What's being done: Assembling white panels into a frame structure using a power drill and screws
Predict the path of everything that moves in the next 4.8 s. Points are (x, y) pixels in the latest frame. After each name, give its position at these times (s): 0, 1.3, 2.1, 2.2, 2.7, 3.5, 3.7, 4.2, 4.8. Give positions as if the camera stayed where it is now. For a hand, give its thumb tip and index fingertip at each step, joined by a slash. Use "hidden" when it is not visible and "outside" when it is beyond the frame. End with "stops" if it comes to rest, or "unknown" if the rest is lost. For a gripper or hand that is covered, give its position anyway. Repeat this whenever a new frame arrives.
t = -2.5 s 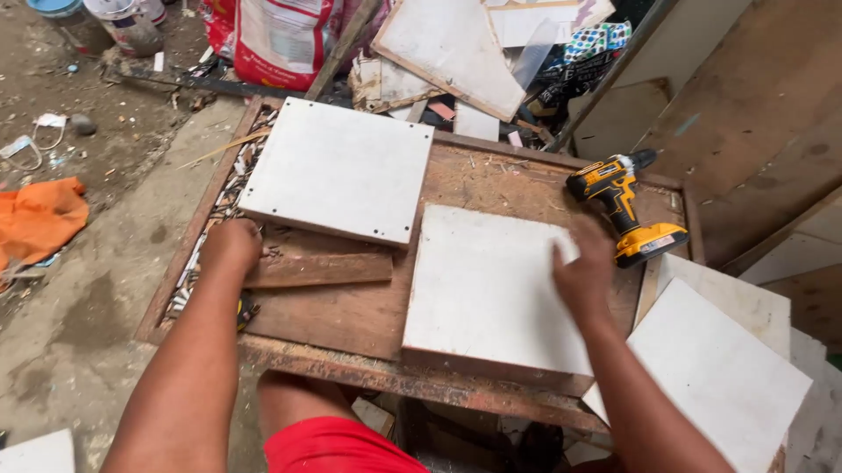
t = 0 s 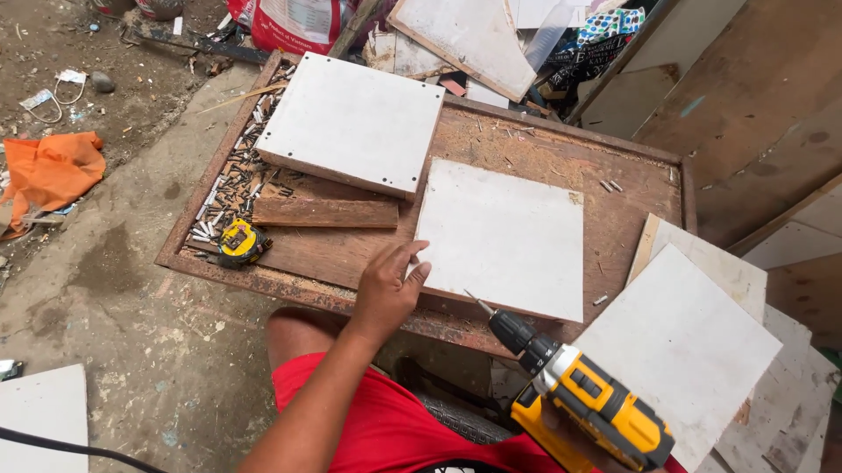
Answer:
yellow and black cordless drill: (579, 394) (567, 297) (555, 288) (557, 289) (552, 286) (535, 269) stops
left hand: (434, 274)/(435, 250) (436, 288)/(438, 269) stops
right hand: (572, 457)/(567, 426) (536, 319)/(524, 304) (523, 310)/(521, 293) (524, 310)/(523, 294) (522, 307)/(527, 296) (516, 288)/(516, 283) (519, 283)/(517, 280) (517, 285)/(517, 280) (488, 284)/(501, 269)

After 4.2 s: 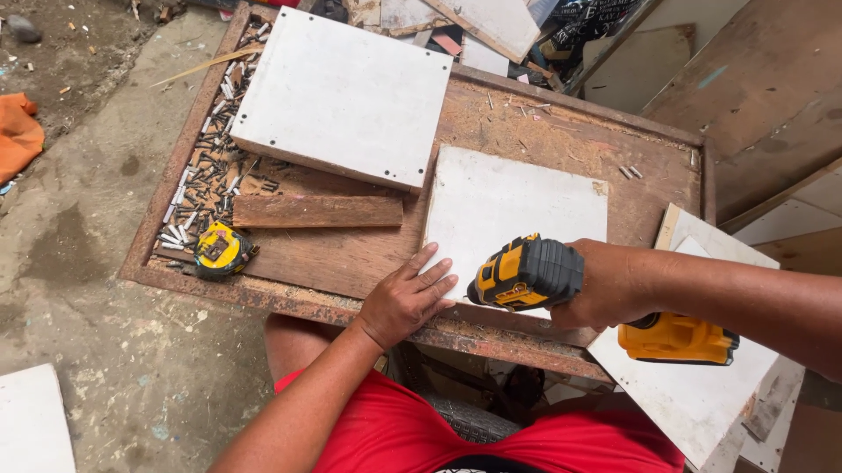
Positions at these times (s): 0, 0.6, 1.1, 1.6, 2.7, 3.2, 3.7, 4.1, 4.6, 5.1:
yellow and black cordless drill: (576, 293) (582, 297) (574, 294) (570, 293) (563, 293) (560, 290) (557, 293) (555, 290) stops
right hand: (558, 317)/(554, 307) (528, 321)/(537, 295) (550, 330)/(553, 304) (567, 315)/(559, 306) (561, 318)/(554, 309) (553, 319)/(545, 305) (555, 315)/(551, 308) (555, 311)/(552, 309) (551, 310)/(548, 304) (544, 308)/(545, 304)

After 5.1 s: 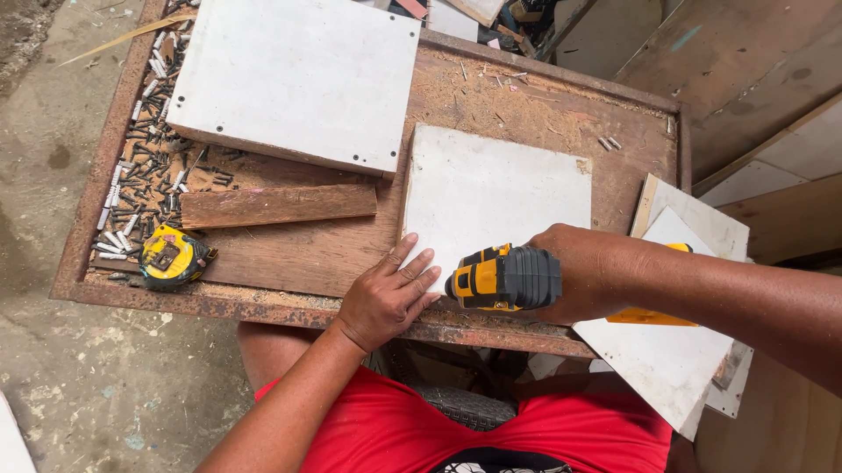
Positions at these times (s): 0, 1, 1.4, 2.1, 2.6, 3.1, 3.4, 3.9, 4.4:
yellow and black cordless drill: (542, 281) (513, 306) (539, 401) outside outside hidden outside (776, 346) (784, 341)
left hand: (436, 293)/(440, 273) (435, 293)/(437, 272) (435, 294)/(438, 273) (437, 297)/(438, 275) (437, 297)/(438, 274) (431, 299)/(438, 277) (433, 311)/(440, 268) (511, 309)/(513, 271) (515, 305)/(512, 266)
right hand: (537, 306)/(537, 301) (543, 308)/(542, 302) (545, 309)/(540, 299) (548, 318)/(546, 305) (554, 320)/(550, 312) (597, 316)/(587, 274) (688, 290)/(669, 247) (650, 294)/(674, 255) (598, 254)/(610, 230)

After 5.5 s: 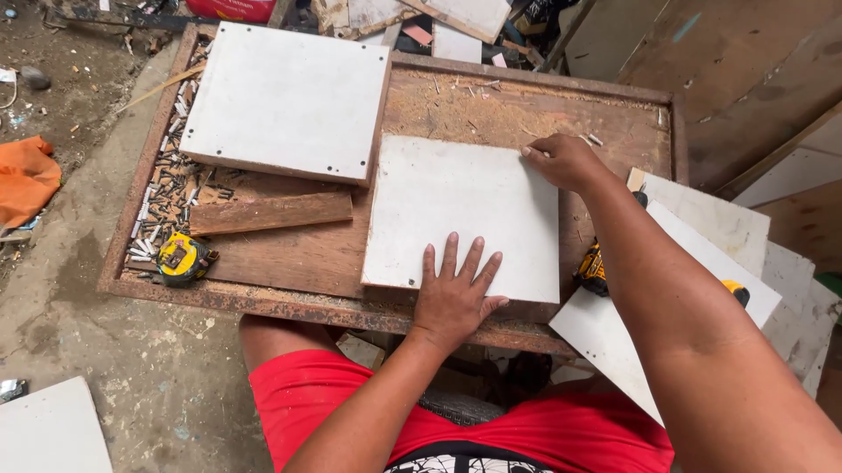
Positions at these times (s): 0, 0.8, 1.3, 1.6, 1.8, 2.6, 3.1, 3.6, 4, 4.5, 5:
left hand: (508, 301)/(501, 256) (387, 306)/(340, 258) (378, 290)/(370, 259) (379, 283)/(364, 250) (397, 230)/(384, 201) (401, 151)/(392, 142) (423, 137)/(394, 137) (429, 137)/(398, 135) (491, 144)/(471, 127) (489, 133)/(471, 141) (493, 134)/(474, 141)
right hand: (528, 150)/(527, 150) (526, 227)/(528, 202) (567, 300)/(577, 276) (557, 304)/(577, 280) (543, 309)/(571, 281) (545, 308)/(563, 278) (552, 298)/(564, 272) (553, 294)/(565, 269) (561, 308)/(577, 278) (539, 311)/(537, 296) (533, 300)/(530, 298)

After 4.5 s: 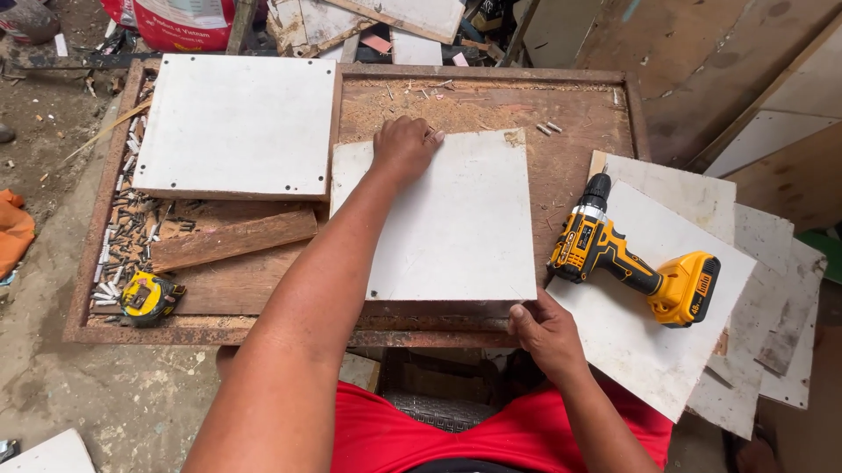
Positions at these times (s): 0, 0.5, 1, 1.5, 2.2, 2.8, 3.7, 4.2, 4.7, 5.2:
white square panel: (434, 217) (436, 217) (433, 217) (431, 217) (421, 223) (413, 222) (417, 221) (406, 227) (419, 226) (417, 225)
left hand: (442, 132)/(427, 142) (446, 132)/(429, 141) (444, 134)/(429, 140) (445, 136)/(428, 145) (359, 193)/(367, 160) (347, 308)/(335, 260) (351, 301)/(340, 261) (351, 301)/(335, 260) stops
right hand: (512, 305)/(511, 290) (505, 295)/(503, 293) (505, 292)/(503, 288) (501, 305)/(508, 291) (533, 291)/(543, 267) (465, 259)/(482, 230) (467, 259)/(483, 227) (373, 217)/(380, 185) (346, 150)/(366, 146) (354, 152)/(360, 141)

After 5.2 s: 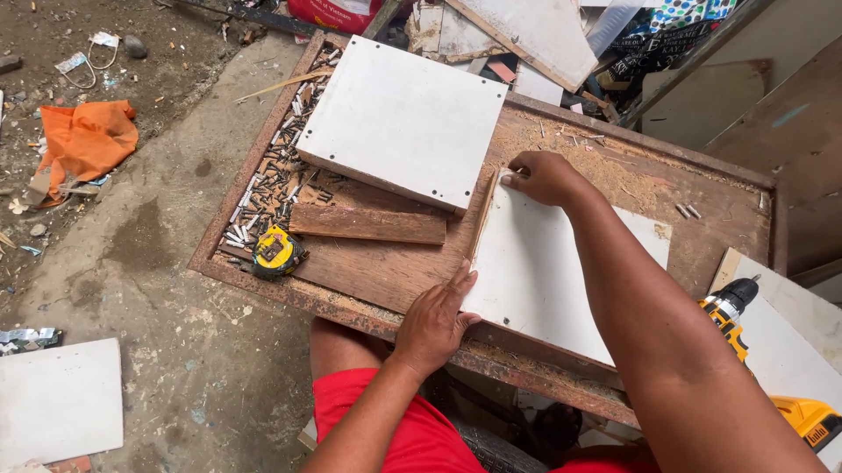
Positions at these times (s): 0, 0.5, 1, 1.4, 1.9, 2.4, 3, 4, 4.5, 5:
left hand: (482, 317)/(476, 273) (481, 317)/(474, 272) (469, 322)/(476, 275) (469, 317)/(475, 276) (465, 319)/(476, 277) (465, 315)/(476, 276) (453, 314)/(448, 310) (459, 293)/(473, 280) (469, 293)/(476, 258) (476, 288)/(476, 280)
right hand: (505, 179)/(508, 169) (499, 176)/(499, 166) (499, 178)/(498, 168) (498, 180)/(498, 168) (500, 183)/(500, 168) (500, 182)/(503, 167) (362, 201)/(353, 197) (476, 259)/(476, 247) (481, 286)/(481, 281) (500, 285)/(487, 273)

